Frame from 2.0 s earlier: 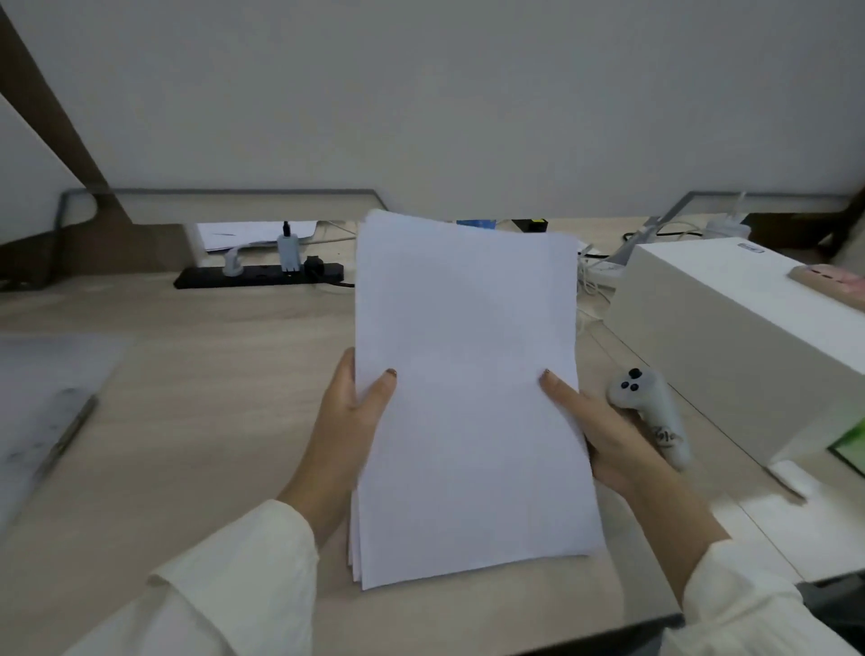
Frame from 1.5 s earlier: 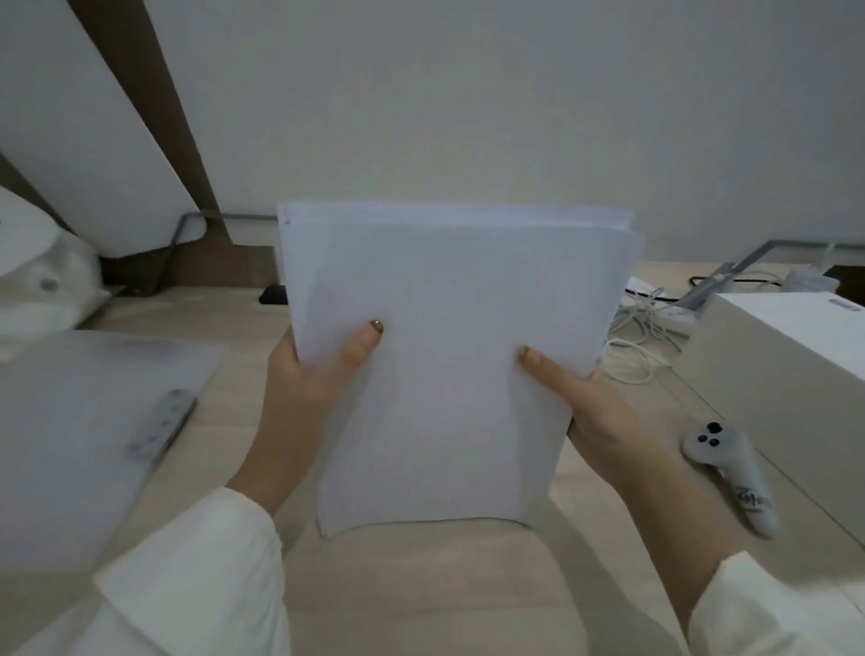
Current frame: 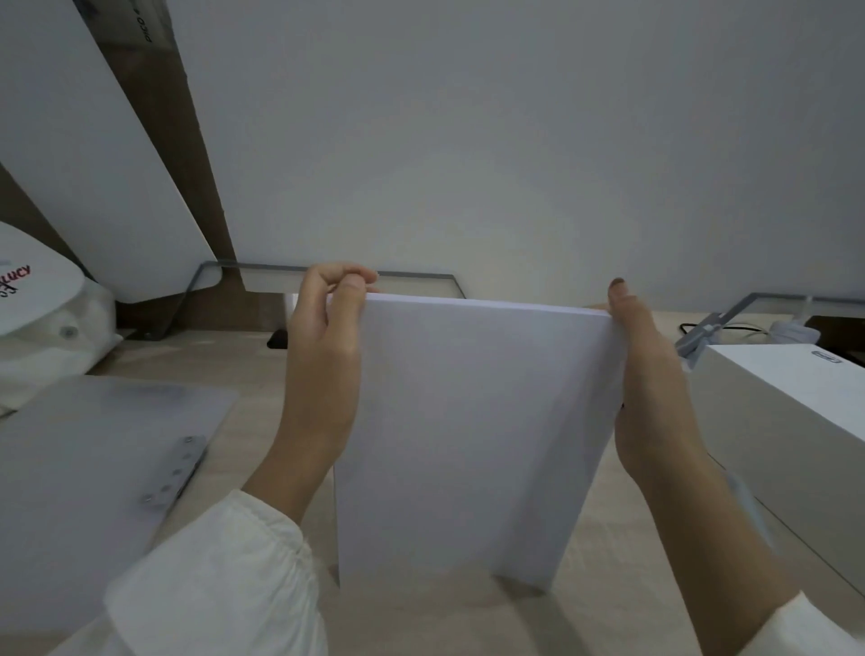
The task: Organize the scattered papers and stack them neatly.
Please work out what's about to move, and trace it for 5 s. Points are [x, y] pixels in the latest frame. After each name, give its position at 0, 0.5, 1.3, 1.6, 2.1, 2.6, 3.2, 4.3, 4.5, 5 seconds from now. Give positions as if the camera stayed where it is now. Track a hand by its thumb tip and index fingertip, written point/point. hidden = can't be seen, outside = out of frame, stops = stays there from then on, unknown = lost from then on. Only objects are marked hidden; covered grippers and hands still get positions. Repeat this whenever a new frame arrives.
thick stack of white paper: [466, 433] [476, 421] [496, 437] [502, 446] [567, 527] [567, 531] [508, 501] [474, 460] [472, 449] [476, 449]
left hand: [352, 266]/[379, 273] [416, 377]/[401, 371] [418, 441]/[425, 466] [429, 435]/[441, 441] [500, 488]/[499, 454] [500, 496]/[496, 476] [471, 427]/[486, 414] [377, 423]/[386, 423] [398, 430]/[378, 408] [494, 373]/[476, 373]
right hand: [610, 283]/[569, 327] [561, 380]/[550, 359] [583, 487]/[538, 454] [570, 437]/[546, 445] [630, 493]/[628, 478] [637, 507]/[621, 502] [586, 420]/[599, 373] [581, 468]/[562, 443] [581, 449]/[566, 431] [573, 412]/[560, 409]

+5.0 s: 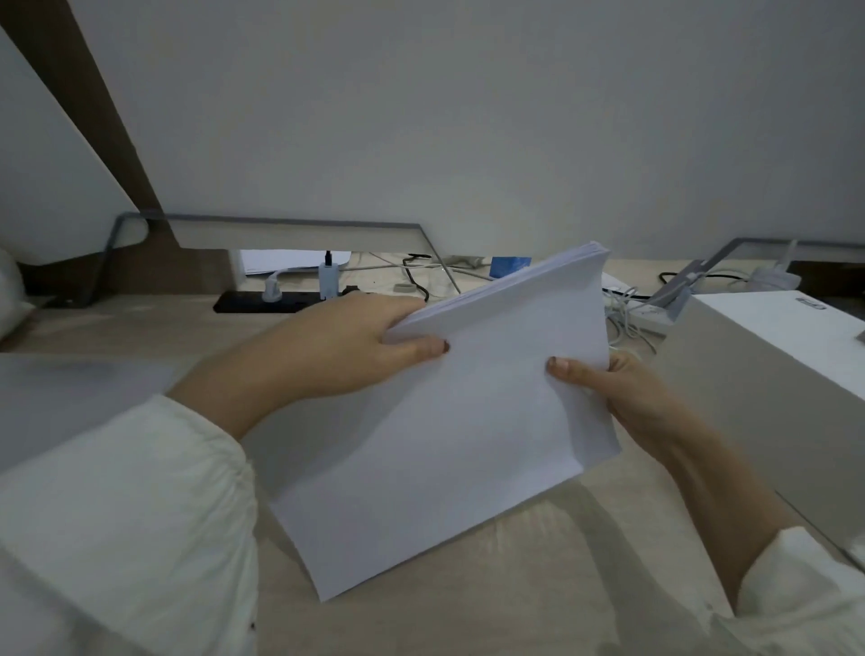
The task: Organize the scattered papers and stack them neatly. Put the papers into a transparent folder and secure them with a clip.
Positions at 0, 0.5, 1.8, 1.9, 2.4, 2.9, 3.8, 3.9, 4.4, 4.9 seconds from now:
thick stack of white paper: [439, 426] [484, 431] [547, 506] [548, 504] [553, 485] stops
transparent folder with metal clips: [61, 399] [61, 399] [61, 399] [61, 399] [61, 399] outside [65, 470] [149, 468] [305, 497] [193, 490]
left hand: [457, 338]/[438, 337] [426, 367]/[438, 366] [490, 484]/[457, 436] [490, 483]/[462, 441] [453, 455]/[432, 409] outside outside [46, 521]/[41, 489] [238, 564]/[207, 501] [140, 570]/[154, 519]
right hand: [551, 380]/[537, 374] [573, 411]/[548, 418] [613, 477]/[619, 454] [611, 475]/[617, 452] [580, 449]/[592, 418] [112, 502]/[108, 517] [220, 470]/[213, 445] [283, 472]/[270, 455] [404, 500]/[382, 490] [120, 451]/[137, 407]

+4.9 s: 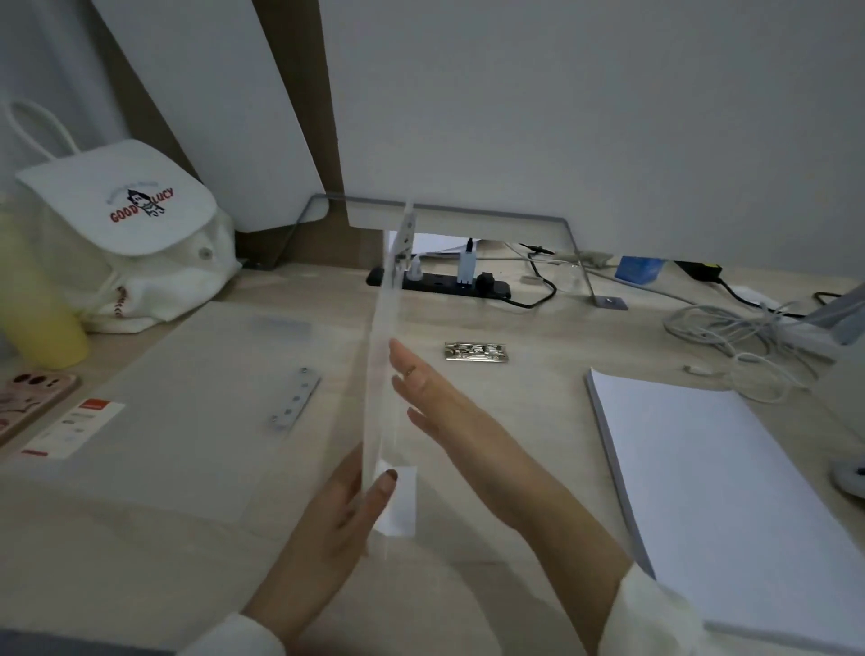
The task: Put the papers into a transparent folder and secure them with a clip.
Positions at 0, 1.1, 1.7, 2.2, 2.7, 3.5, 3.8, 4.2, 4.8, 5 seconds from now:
transparent folder with metal clips: [426, 413] [372, 430] stops
thin bundle of white sheets: hidden hidden hidden hidden hidden hidden hidden hidden [729, 481] [699, 489]
left hand: [402, 461]/[400, 428] [487, 444]/[497, 405] [511, 459]/[497, 463] [517, 469]/[512, 416] [516, 469]/[511, 420] [518, 472]/[510, 421] [527, 471]/[510, 421] [518, 471]/[512, 423] [655, 401]/[662, 433] [630, 429]/[635, 438]
right hand: [403, 367]/[391, 340] [600, 430]/[606, 423] [618, 445]/[625, 445] [627, 446]/[627, 470] [652, 442]/[652, 464] [626, 454]/[634, 469] [622, 455]/[632, 468] [627, 462]/[636, 476] [654, 433]/[661, 444] [641, 443]/[640, 452]

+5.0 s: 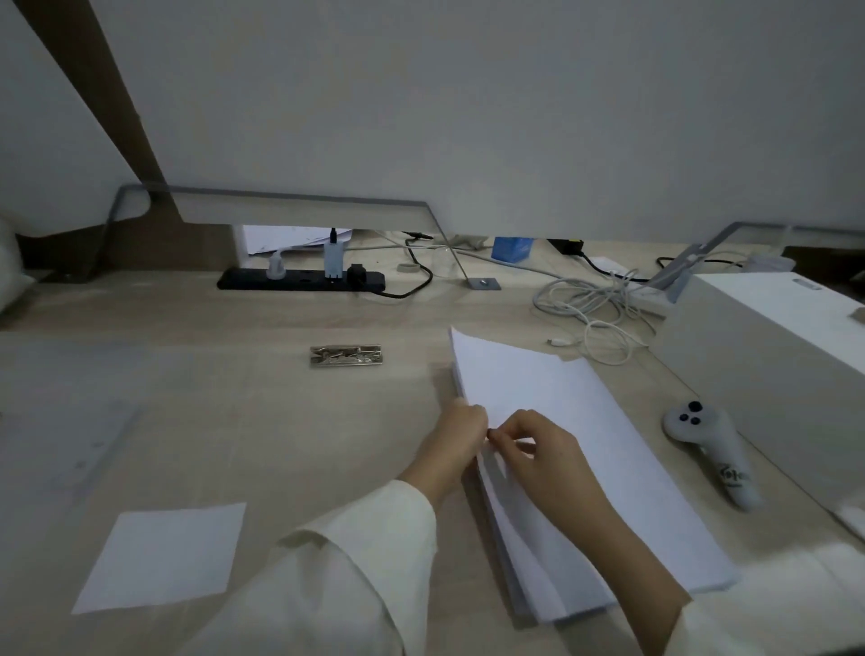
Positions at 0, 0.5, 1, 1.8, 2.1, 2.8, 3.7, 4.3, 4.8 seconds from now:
thin bundle of white sheets: [547, 467] [380, 391] [335, 477] [335, 463] [333, 455] [327, 455] [330, 458] [336, 475] [337, 469]
left hand: [485, 416]/[495, 423] [304, 304]/[327, 305] [254, 409]/[252, 412] [263, 402]/[263, 380] [260, 420]/[261, 410] [279, 398]/[279, 361] [271, 401]/[273, 370] [280, 404]/[283, 369] [273, 393]/[274, 359]
right hand: [493, 430]/[494, 440] [464, 369]/[440, 368] [402, 429]/[402, 436] [315, 352]/[316, 330] [323, 361]/[312, 335] [328, 361]/[325, 363] [387, 344]/[380, 314] [397, 359]/[404, 333] [408, 385]/[418, 363]

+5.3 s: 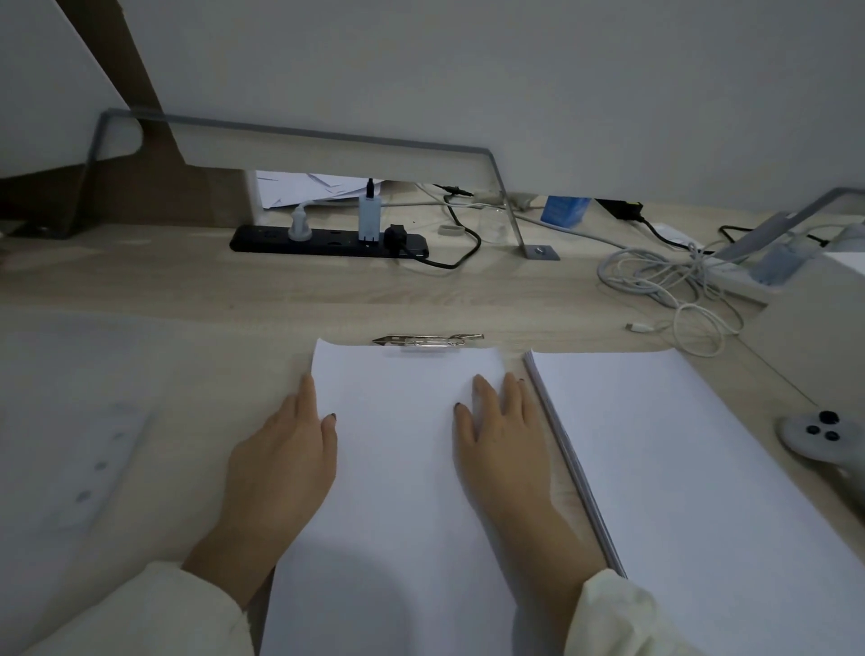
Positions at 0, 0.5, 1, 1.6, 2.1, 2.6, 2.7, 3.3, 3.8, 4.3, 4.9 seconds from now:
left hand: [322, 403]/[300, 364] [324, 433]/[302, 416] [347, 414]/[359, 392] [405, 451]/[387, 368] [407, 436]/[382, 405] [411, 432]/[382, 382] [409, 435]/[382, 397] [412, 434]/[381, 392] [408, 435]/[381, 402] [406, 434]/[376, 399] [382, 425]/[366, 439]
right hand: [464, 403]/[478, 384] [464, 403]/[479, 370] [466, 402]/[481, 369] [455, 350]/[469, 349] [421, 346]/[393, 303] [394, 357]/[373, 316] [393, 355]/[369, 319] [392, 355]/[375, 340] [395, 360]/[372, 300] [392, 359]/[372, 305] [537, 407]/[526, 379]

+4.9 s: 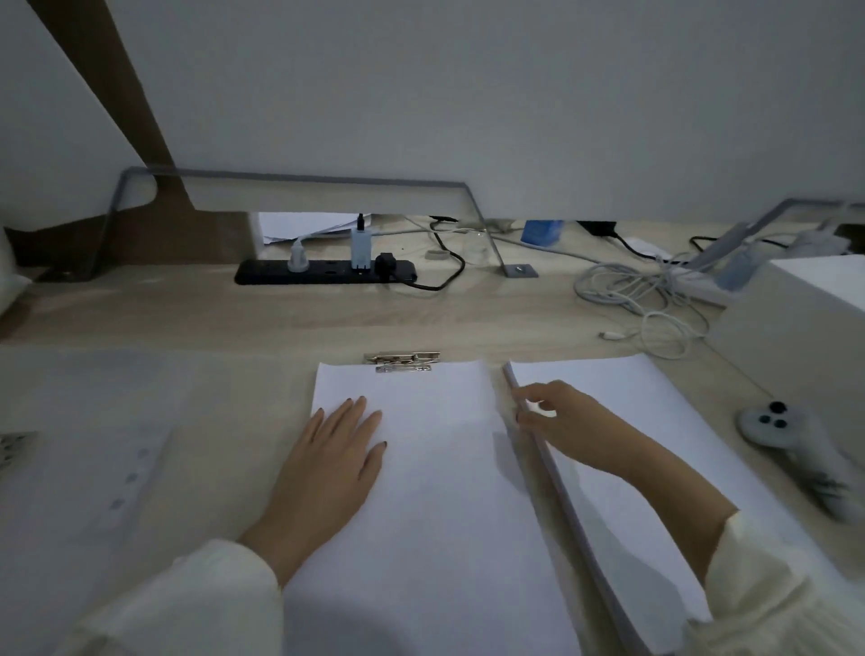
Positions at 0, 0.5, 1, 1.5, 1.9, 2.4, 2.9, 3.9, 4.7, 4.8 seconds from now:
thin bundle of white sheets: hidden hidden [636, 486] [645, 481] [698, 404] [390, 415] [156, 503] [171, 520] [165, 518] [164, 520]
left hand: [377, 433]/[365, 448] [520, 528]/[498, 456] [680, 588]/[579, 464] [680, 583]/[580, 463] [570, 487]/[542, 421] [399, 647]/[347, 509] outside/[55, 534] outside outside outside
right hand: [513, 410]/[504, 386] [712, 490]/[746, 474] [722, 486]/[751, 457] [765, 481]/[744, 473] [844, 397]/[820, 403] [503, 435]/[482, 429] [305, 487]/[283, 480] [258, 491]/[253, 482] stops

